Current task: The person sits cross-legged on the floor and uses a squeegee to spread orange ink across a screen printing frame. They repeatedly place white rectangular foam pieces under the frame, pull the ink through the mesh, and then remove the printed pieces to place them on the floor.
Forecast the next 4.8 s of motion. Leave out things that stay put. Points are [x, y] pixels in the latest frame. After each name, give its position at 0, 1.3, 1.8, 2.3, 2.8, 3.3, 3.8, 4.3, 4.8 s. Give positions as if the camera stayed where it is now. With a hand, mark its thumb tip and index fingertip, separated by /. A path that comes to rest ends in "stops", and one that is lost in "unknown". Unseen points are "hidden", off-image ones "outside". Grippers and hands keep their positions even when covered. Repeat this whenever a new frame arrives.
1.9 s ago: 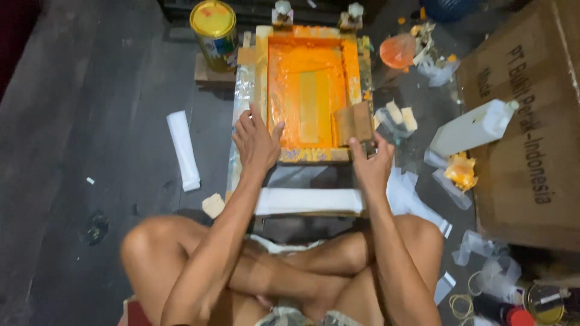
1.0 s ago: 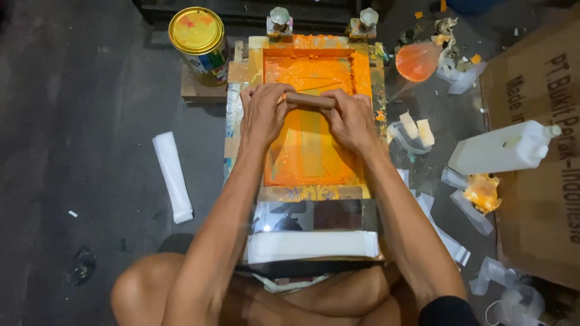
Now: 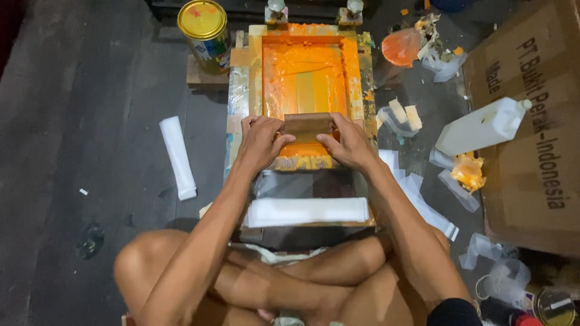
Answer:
wooden squeegee: [308, 128] [312, 137] [306, 115] [304, 61] [309, 129] [307, 138] [307, 71] [307, 118] [311, 140]
left hand: [292, 137]/[282, 135] [290, 145]/[292, 137] [292, 128]/[281, 121] [291, 71]/[284, 64] [289, 136]/[289, 128] [293, 149]/[284, 141] [289, 80]/[288, 71] [285, 124]/[291, 115] [295, 152]/[288, 145]
right hand: [322, 137]/[325, 128] [317, 141]/[319, 128] [320, 122]/[323, 93] [321, 72]/[321, 47] [314, 135]/[317, 120] [321, 144]/[323, 120] [319, 77]/[320, 63] [314, 126]/[319, 114] [322, 147]/[325, 120]

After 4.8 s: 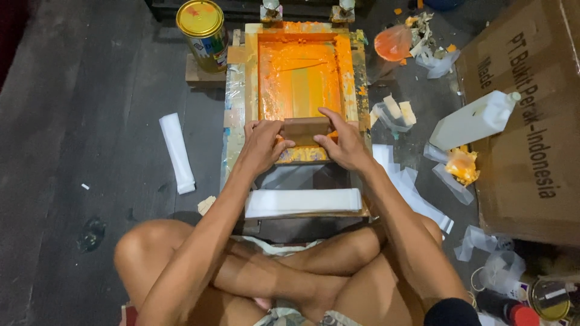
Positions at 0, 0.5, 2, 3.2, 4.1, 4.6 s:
wooden squeegee: [306, 130] [301, 70] [303, 88] [304, 132] [301, 56] [303, 105]
left hand: [292, 143]/[284, 137] [289, 83]/[281, 77] [290, 97]/[285, 91] [287, 139]/[286, 133] [290, 66]/[282, 62] [287, 111]/[287, 104]
right hand: [317, 137]/[320, 110] [310, 77]/[315, 46] [313, 93]/[318, 67] [319, 137]/[319, 128] [313, 65]/[314, 41] [310, 110]/[314, 102]

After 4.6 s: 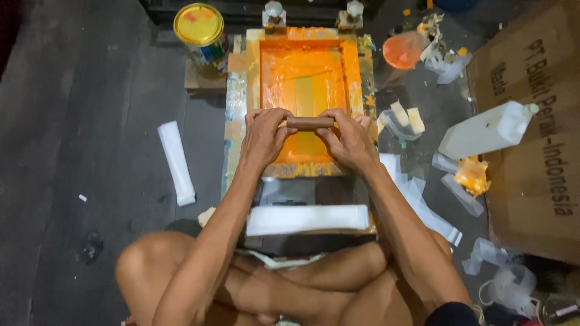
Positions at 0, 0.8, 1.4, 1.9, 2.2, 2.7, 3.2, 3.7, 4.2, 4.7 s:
wooden squeegee: [310, 123] [310, 114] [307, 78] [310, 143] [311, 149] [307, 90] [306, 84] [313, 152] [309, 120] [307, 68]
left hand: [293, 129]/[292, 122] [296, 125]/[289, 117] [291, 85]/[289, 78] [287, 148]/[291, 140] [294, 157]/[288, 150] [295, 100]/[286, 95] [285, 88]/[290, 80] [288, 156]/[293, 147] [296, 130]/[287, 122] [293, 77]/[287, 71]
right hand: [317, 129]/[322, 122] [322, 119]/[326, 92] [318, 87]/[321, 72] [318, 148]/[323, 138] [324, 155]/[324, 136] [319, 95]/[322, 69] [317, 93]/[321, 81] [322, 158]/[327, 144] [323, 123]/[322, 100] [320, 74]/[322, 50]

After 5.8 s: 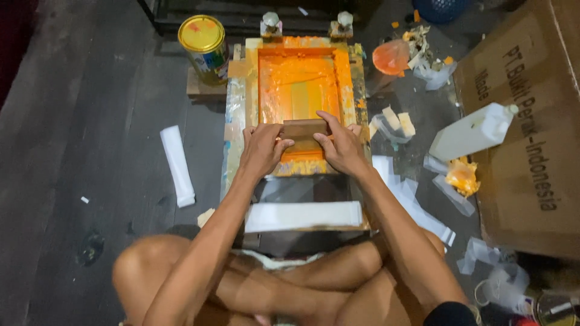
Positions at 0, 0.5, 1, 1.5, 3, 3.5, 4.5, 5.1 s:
wooden squeegee: [305, 133] [301, 76] [301, 100] [305, 147] [303, 133] [303, 129] [302, 107] [304, 137]
left hand: [291, 142]/[284, 134] [290, 84]/[282, 80] [280, 105]/[284, 97] [287, 155]/[286, 144] [282, 139]/[286, 129] [287, 137]/[282, 129] [283, 112]/[285, 105] [289, 145]/[283, 136]
right hand: [317, 135]/[318, 114] [313, 77]/[315, 55] [312, 107]/[314, 96] [320, 153]/[318, 140] [315, 138]/[316, 127] [315, 129]/[314, 109] [314, 112]/[315, 102] [318, 137]/[318, 122]

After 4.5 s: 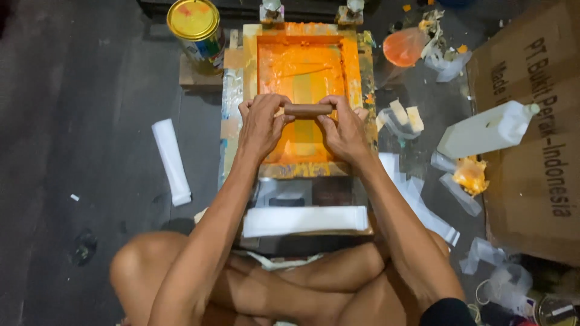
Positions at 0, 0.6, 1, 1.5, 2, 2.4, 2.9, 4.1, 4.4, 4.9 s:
wooden squeegee: [308, 110] [310, 141] [306, 90] [304, 88] [311, 148] [308, 124] [306, 75] [358, 131] [356, 134] [351, 131]
left hand: [286, 116]/[289, 108] [294, 153]/[287, 142] [292, 95]/[285, 84] [287, 91]/[287, 82] [292, 160]/[288, 155] [293, 132]/[285, 122] [290, 78]/[288, 67] [279, 188]/[250, 144] [273, 190]/[243, 148] [270, 175]/[243, 140]
right hand: [322, 117]/[323, 106] [325, 145]/[326, 129] [321, 89]/[321, 70] [317, 90]/[319, 78] [326, 158]/[326, 145] [323, 127]/[323, 108] [319, 76]/[320, 60] [361, 149]/[375, 148] [364, 148]/[376, 150] [355, 200]/[356, 197]

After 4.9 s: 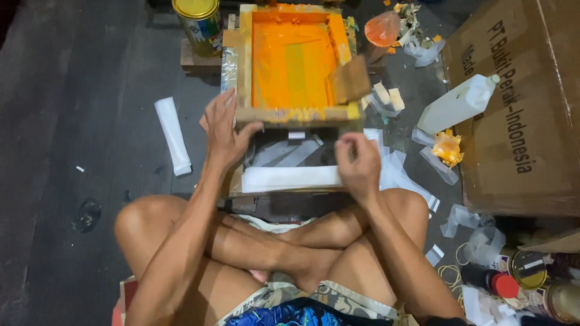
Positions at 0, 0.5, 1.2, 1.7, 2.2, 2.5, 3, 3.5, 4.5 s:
wooden screen printing frame with orange ink: [295, 63] [299, 34] [298, 49] [294, 76] [300, 73] stops
thin white rectangular strip: [296, 136] [294, 107] [285, 154] [308, 150] [178, 118] [149, 106] [177, 126] [173, 126] [169, 133]
left hand: [265, 125]/[241, 95] [251, 65]/[230, 37] [254, 92]/[234, 63] [258, 146]/[242, 124] [144, 99]/[188, 124] [154, 115]/[161, 117] [167, 124]/[164, 127] [172, 129]/[167, 127] [223, 111]/[229, 112]
right hand: [340, 143]/[341, 141] [296, 158]/[294, 149] [308, 166]/[308, 160] [337, 152]/[333, 141] [197, 137]/[190, 122] [160, 131]/[169, 114] [186, 134]/[187, 131] [176, 140]/[178, 131] [242, 144]/[241, 137]

